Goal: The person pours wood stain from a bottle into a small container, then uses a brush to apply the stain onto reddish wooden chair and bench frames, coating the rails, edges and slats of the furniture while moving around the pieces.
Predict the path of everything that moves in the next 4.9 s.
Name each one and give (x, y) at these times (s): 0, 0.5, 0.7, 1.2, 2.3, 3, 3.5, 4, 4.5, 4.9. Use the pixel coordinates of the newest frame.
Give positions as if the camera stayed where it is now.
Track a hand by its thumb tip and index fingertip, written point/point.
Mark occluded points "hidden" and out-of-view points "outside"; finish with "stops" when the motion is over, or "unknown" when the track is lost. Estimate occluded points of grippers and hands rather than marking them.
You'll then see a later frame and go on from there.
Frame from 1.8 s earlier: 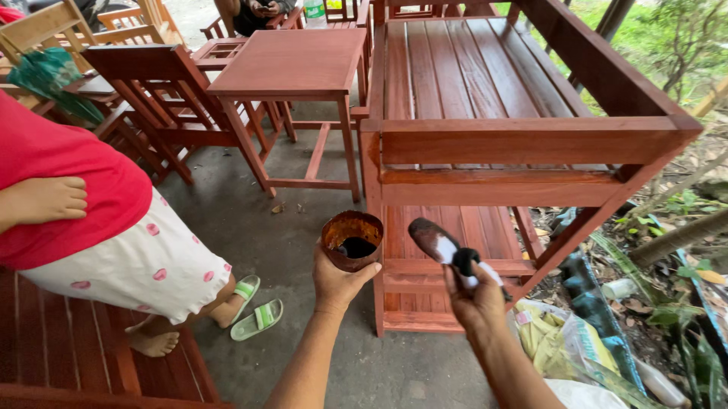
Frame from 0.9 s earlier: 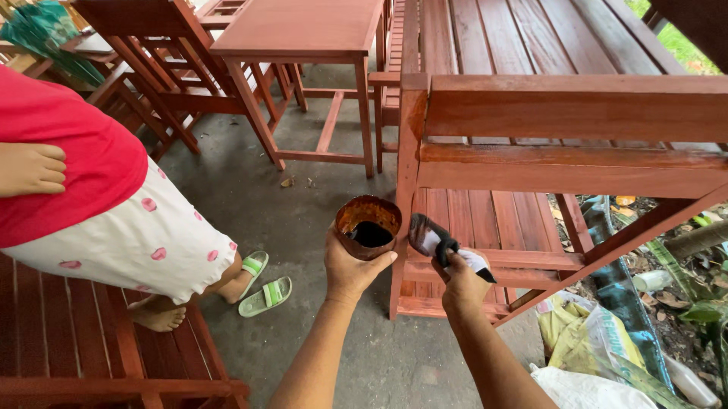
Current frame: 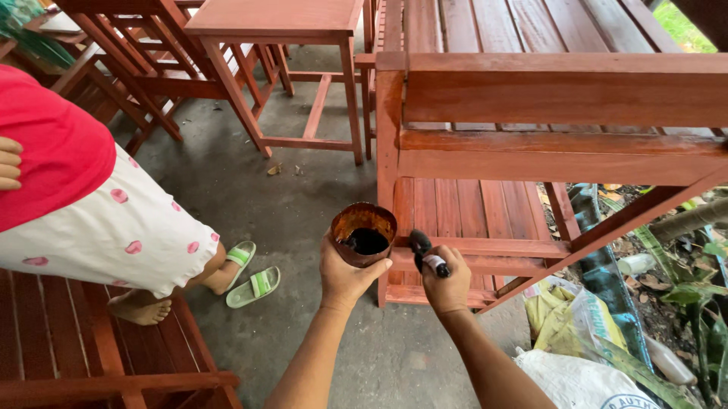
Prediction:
small brown stain container: (363, 234) (379, 240) (380, 243) (360, 245) (406, 242) (438, 217) (405, 208) (373, 203) (384, 222) (411, 220)
knotted black and white cloth applicator: (428, 254) (515, 265) (555, 262) (523, 249) (558, 247) (627, 212) (582, 213) (431, 144) (441, 184) (641, 197)
left hand: (387, 258)/(343, 221) (402, 266)/(357, 228) (404, 269)/(360, 230) (386, 270)/(340, 233) (428, 271)/(385, 226) (462, 252)/(418, 197) (430, 242)/(382, 179) (406, 236)/(354, 167) (413, 251)/(360, 195) (441, 248)/(388, 196)
right hand: (424, 254)/(428, 249) (506, 272)/(505, 264) (544, 268)/(544, 258) (521, 235)/(533, 231) (547, 260)/(544, 240) (596, 238)/(597, 223) (582, 231)/(601, 222) (433, 166)/(448, 156) (443, 195)/(452, 186) (639, 203)/(667, 196)

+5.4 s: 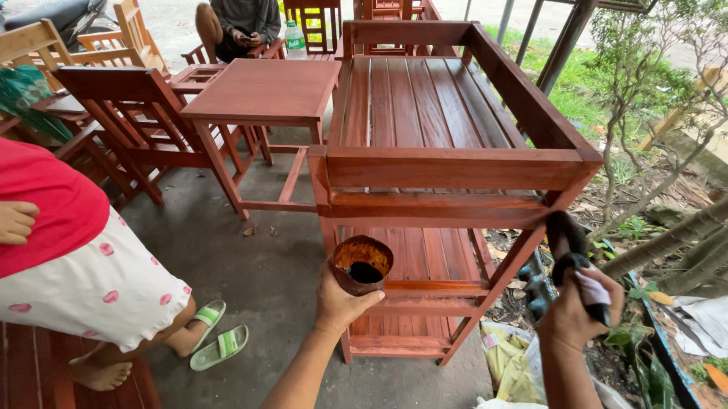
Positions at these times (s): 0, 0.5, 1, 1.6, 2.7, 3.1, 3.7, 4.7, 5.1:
small brown stain container: (362, 264) (294, 266) (292, 267) (355, 266) (344, 269) (314, 272) (294, 272) (317, 293) (310, 303)
knotted black and white cloth applicator: (576, 266) (397, 259) (344, 271) (543, 257) (564, 268) (447, 257) (355, 279) (407, 298) (397, 272)
left hand: (385, 287)/(342, 244) (317, 286)/(277, 246) (320, 285)/(280, 247) (379, 287)/(335, 246) (369, 291)/(327, 248) (337, 293)/(299, 251) (317, 295)/(280, 255) (341, 310)/(304, 279) (335, 317)/(295, 291)
right hand: (569, 261)/(586, 264) (383, 262)/(393, 262) (336, 282)/(339, 279) (546, 263)/(557, 260) (559, 268)/(565, 275) (435, 265)/(444, 264) (354, 290)/(356, 286) (409, 300)/(419, 296) (406, 278)/(416, 274)

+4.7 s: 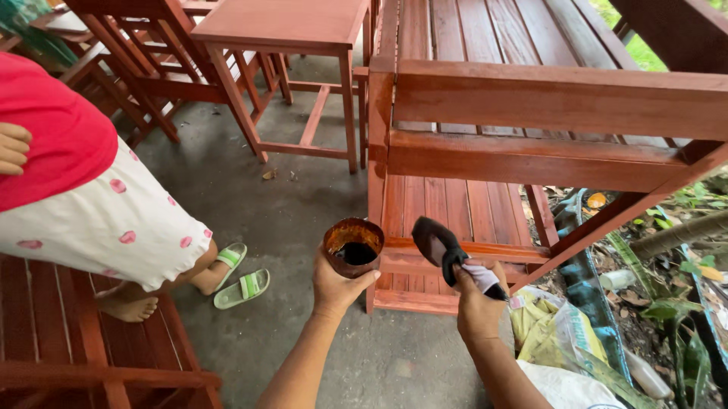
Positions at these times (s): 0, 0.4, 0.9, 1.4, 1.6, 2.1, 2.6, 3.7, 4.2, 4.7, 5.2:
small brown stain container: (353, 247) (343, 256) (336, 262) (351, 273) (348, 271) (350, 265) (350, 262) (355, 264) (361, 269) (394, 275) (404, 293)
knotted black and white cloth applicator: (455, 259) (446, 229) (416, 242) (442, 272) (441, 285) (420, 265) (431, 248) (419, 253) (406, 276) (496, 279) (465, 271)
left hand: (379, 266)/(338, 230) (371, 273)/(326, 242) (362, 281)/(320, 253) (372, 292)/(335, 262) (368, 289)/(333, 262) (371, 278)/(340, 254) (371, 275)/(342, 248) (371, 282)/(347, 253) (374, 291)/(352, 255) (401, 300)/(385, 259) (409, 319)/(399, 276)
right hand: (457, 261)/(470, 258) (457, 237)/(469, 233) (416, 244)/(426, 244) (451, 275)/(459, 270) (453, 286)/(454, 280) (423, 265)/(432, 265) (437, 247)/(435, 241) (417, 248)/(422, 245) (414, 280)/(406, 281) (503, 282)/(496, 278) (468, 277)/(462, 272)

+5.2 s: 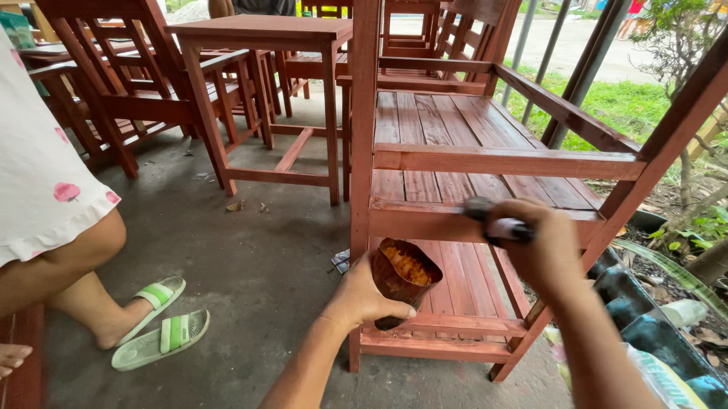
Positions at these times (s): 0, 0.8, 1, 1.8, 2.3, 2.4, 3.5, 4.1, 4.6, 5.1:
small brown stain container: (403, 274) (436, 275) (440, 275) (448, 277) (446, 278) (443, 280) (431, 308) (393, 307) (348, 302) (325, 293)
knotted black and white cloth applicator: (494, 220) (565, 225) (603, 221) (577, 217) (595, 212) (589, 217) (449, 312) (451, 288) (407, 265) (405, 285)
left hand: (414, 311)/(394, 254) (447, 311)/(431, 255) (452, 311)/(432, 252) (459, 311)/(439, 255) (455, 314)/(435, 258) (451, 315)/(432, 259) (456, 341)/(426, 271) (416, 334)/(386, 270) (371, 326)/(342, 272) (353, 316)/(318, 267)
right hand: (499, 230)/(490, 219) (573, 232)/(565, 224) (609, 217)/(602, 215) (575, 211)/(570, 211) (572, 235)/(574, 227) (577, 234)/(578, 228) (451, 318)/(446, 309) (457, 284)/(464, 274) (415, 257)/(411, 249) (408, 276)/(408, 271)

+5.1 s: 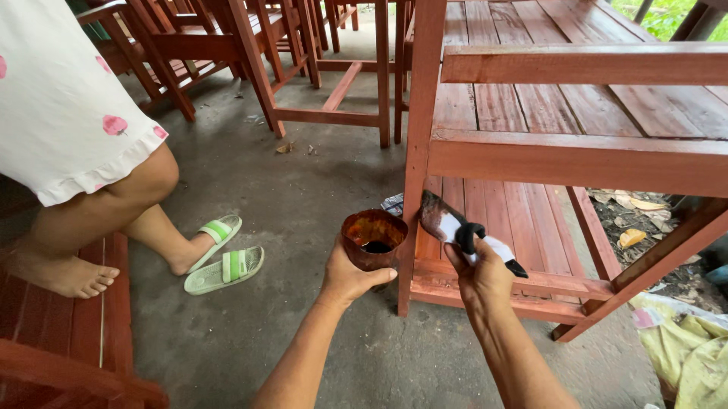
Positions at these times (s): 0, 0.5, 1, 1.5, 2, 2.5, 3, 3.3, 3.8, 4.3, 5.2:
small brown stain container: (374, 239) (377, 245) (373, 245) (377, 254) (383, 254) (402, 256) (421, 258) (434, 261) (472, 257) (495, 274) (469, 294)
knotted black and white cloth applicator: (466, 235) (452, 266) (471, 222) (438, 267) (478, 280) (584, 297) (583, 295) (587, 291) (667, 229) (686, 243) (631, 303)
left hand: (404, 265)/(366, 211) (405, 272)/(371, 219) (402, 272)/(367, 215) (405, 280)/(368, 226) (412, 281)/(377, 225) unknown
right hand: (471, 225)/(471, 219) (452, 249)/(466, 248) (473, 217)/(496, 215) (430, 253)/(441, 253) (473, 274)/(482, 275) (579, 289)/(584, 286) (559, 311)/(558, 286) (569, 303)/(565, 279) (615, 265)/(626, 240) (622, 272)/(628, 263) (620, 291)/(634, 282)

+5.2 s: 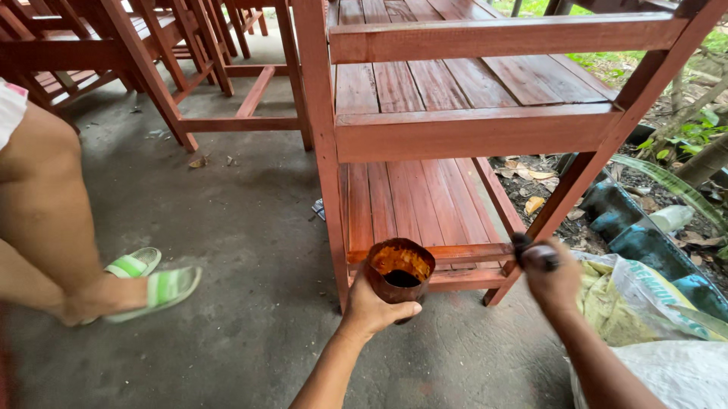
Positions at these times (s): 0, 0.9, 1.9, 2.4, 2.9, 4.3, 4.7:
small brown stain container: (399, 270) (330, 273) (312, 270) (312, 271) (318, 270) (328, 267) (321, 268)
knotted black and white cloth applicator: (531, 252) (403, 261) (380, 298) (376, 292) (376, 293) (425, 298) (394, 294)
left hand: (430, 299)/(390, 240) (359, 292)/(308, 249) (339, 289)/(289, 254) (339, 289)/(289, 254) (344, 288)/(295, 252) (356, 283)/(303, 249) (350, 282)/(297, 248)
right hand: (522, 243)/(531, 234) (394, 254)/(404, 254) (381, 279)/(382, 273) (373, 277)/(383, 274) (368, 279)/(379, 278) (426, 306)/(411, 298) (391, 281)/(400, 276)

